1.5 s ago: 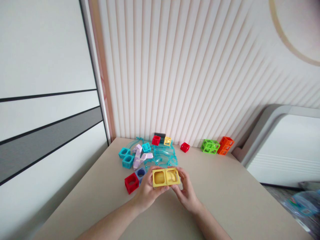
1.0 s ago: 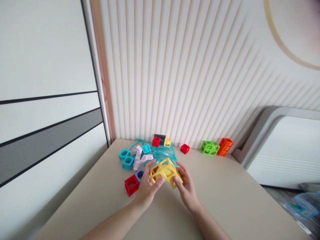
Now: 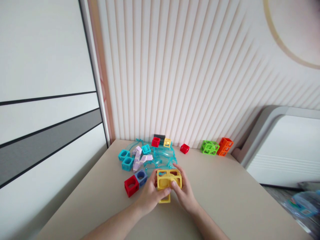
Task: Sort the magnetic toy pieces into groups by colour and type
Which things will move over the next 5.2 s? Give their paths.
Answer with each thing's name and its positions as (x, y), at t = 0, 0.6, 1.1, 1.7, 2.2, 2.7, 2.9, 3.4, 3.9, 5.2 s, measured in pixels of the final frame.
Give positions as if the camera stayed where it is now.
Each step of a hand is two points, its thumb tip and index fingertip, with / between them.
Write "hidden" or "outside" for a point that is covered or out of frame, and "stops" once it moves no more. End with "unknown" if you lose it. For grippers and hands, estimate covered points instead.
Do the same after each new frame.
yellow three-cube magnetic block: (167, 183) (164, 178) (164, 177) (160, 175) (156, 168) (158, 171) stops
yellow magnetic cube: (167, 143) (167, 143) (168, 140) (182, 147) (175, 176) (171, 180) stops
left hand: (172, 188)/(167, 175) (167, 179)/(165, 169) (168, 178)/(165, 169) (160, 173)/(158, 166) (158, 166)/(156, 161) (159, 170)/(156, 161) (162, 176)/(155, 159) (164, 178)/(154, 158) (165, 177)/(155, 159) (165, 178)/(157, 161)
right hand: (173, 181)/(173, 166) (166, 145)/(171, 137) (168, 146)/(171, 140) (178, 152)/(184, 147) (174, 180)/(175, 170) (172, 183)/(170, 173) (173, 182)/(171, 172) (173, 182)/(172, 165) (173, 182)/(170, 165) (173, 188)/(169, 166)

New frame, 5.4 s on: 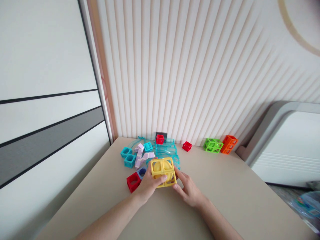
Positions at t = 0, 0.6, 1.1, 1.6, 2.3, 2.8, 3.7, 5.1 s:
yellow three-cube magnetic block: (161, 169) (161, 170) (164, 171) (165, 175) (166, 177) (168, 168) (165, 174) (162, 170)
yellow magnetic cube: (170, 178) (170, 179) (170, 183) hidden hidden (175, 179) (172, 186) (169, 182)
left hand: (167, 175)/(158, 159) (167, 173)/(161, 160) (168, 179)/(161, 162) (170, 186)/(163, 167) (169, 186)/(164, 171) (167, 181)/(163, 157) (166, 174)/(166, 168) (165, 172)/(160, 163)
right hand: (174, 186)/(170, 164) (174, 186)/(170, 165) (173, 179)/(168, 172) (174, 184)/(172, 167) (173, 186)/(171, 169) (180, 174)/(180, 166) (178, 177)/(171, 175) (170, 175)/(165, 172)

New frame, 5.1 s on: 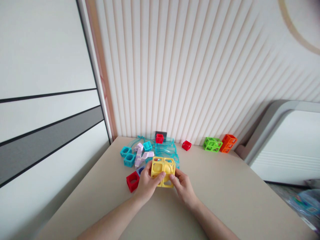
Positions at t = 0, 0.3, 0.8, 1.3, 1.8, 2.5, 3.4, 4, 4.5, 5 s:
yellow three-cube magnetic block: (162, 169) (163, 169) (164, 170) (164, 169) (164, 170) (161, 165) (209, 151) (217, 154) (214, 157) (214, 157)
yellow magnetic cube: (169, 181) (169, 181) (169, 183) (169, 181) (171, 183) (169, 171) hidden hidden hidden hidden
left hand: (165, 171)/(159, 162) (165, 172)/(159, 161) (166, 175)/(161, 163) (166, 174)/(161, 159) (157, 172)/(157, 153) (161, 169)/(154, 154) (168, 184)/(173, 171) (171, 189)/(177, 189) (172, 192)/(177, 196) (173, 195)/(178, 200)
right hand: (170, 174)/(165, 171) (170, 175)/(165, 171) (171, 175)/(166, 174) (172, 177)/(169, 168) (177, 178)/(173, 168) (177, 174)/(177, 160) (202, 153)/(224, 148) (211, 154)/(226, 150) (214, 144)/(217, 141) (211, 139)/(212, 140)

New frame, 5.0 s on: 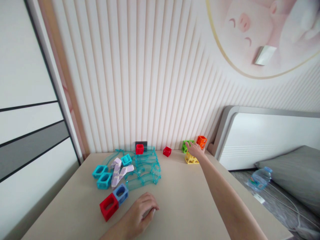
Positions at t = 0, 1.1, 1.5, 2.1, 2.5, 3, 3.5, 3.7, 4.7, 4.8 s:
red magnetic cube: (109, 207) (109, 207) (109, 207) (109, 207) (109, 207) (109, 207) hidden hidden hidden (125, 191)
blue magnetic cube: (121, 194) (121, 194) (121, 194) (121, 194) hidden hidden hidden hidden (125, 185) (129, 183)
left hand: (155, 209)/(159, 214) (152, 208)/(158, 212) (153, 207)/(158, 212) (152, 205)/(158, 209) (136, 185)/(141, 178) (128, 187)/(128, 183) (127, 184)/(125, 178) (127, 181)/(123, 177) (127, 179)/(127, 177) (130, 181)/(133, 177)
right hand: (187, 143)/(188, 143) (189, 153)/(196, 145) (165, 163)/(168, 152) (154, 182)/(150, 172) stops

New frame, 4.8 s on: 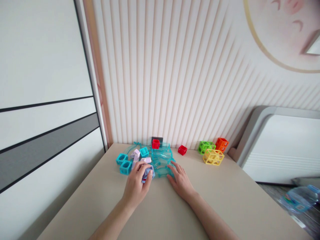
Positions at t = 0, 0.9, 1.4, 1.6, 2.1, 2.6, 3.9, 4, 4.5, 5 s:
red magnetic cube: (145, 178) (166, 180) (177, 167) (178, 168) (179, 169) (174, 172) (166, 172) stops
blue magnetic cube: (149, 172) (155, 173) (122, 177) (120, 180) (128, 180) stops
red magnetic cube: (182, 150) (182, 150) (182, 150) (182, 150) (182, 150) (182, 150) (176, 162) (176, 164) (177, 163) (174, 166)
left hand: (150, 170)/(152, 168) (158, 176)/(154, 163) (126, 177)/(124, 169) (123, 180)/(123, 173) (130, 181)/(129, 167) (171, 178)/(170, 167) (163, 177)/(164, 166) (163, 177)/(164, 166) (164, 175)/(162, 166) (165, 176)/(161, 166)
right hand: (169, 175)/(167, 166) (164, 184)/(163, 167) (176, 170)/(178, 157) (177, 170)/(177, 158) (179, 172)/(177, 159) (175, 178)/(173, 164) (181, 165)/(178, 164) (180, 165)/(177, 164) (181, 167)/(178, 165) (178, 170)/(176, 168)

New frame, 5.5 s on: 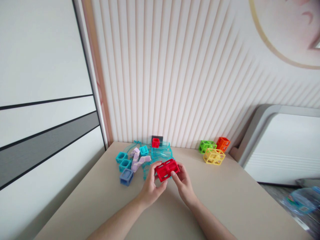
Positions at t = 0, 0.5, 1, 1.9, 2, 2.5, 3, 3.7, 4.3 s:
red magnetic cube: (162, 172) (170, 181) (168, 179) hidden hidden hidden (166, 173) stops
red magnetic cube: (173, 167) (169, 168) (167, 165) (168, 172) (168, 172) (167, 171) (164, 163) stops
red magnetic cube: (155, 143) (155, 143) (155, 143) (155, 143) (155, 143) (155, 143) (155, 143) (157, 143) (165, 137)
right hand: (173, 170)/(172, 163) (173, 173)/(174, 162) (172, 172)/(171, 162) (171, 178)/(171, 164) (172, 179)/(172, 165) (173, 181)/(175, 164) (162, 150)/(160, 143) (157, 147)/(158, 144) (163, 140)/(163, 136)

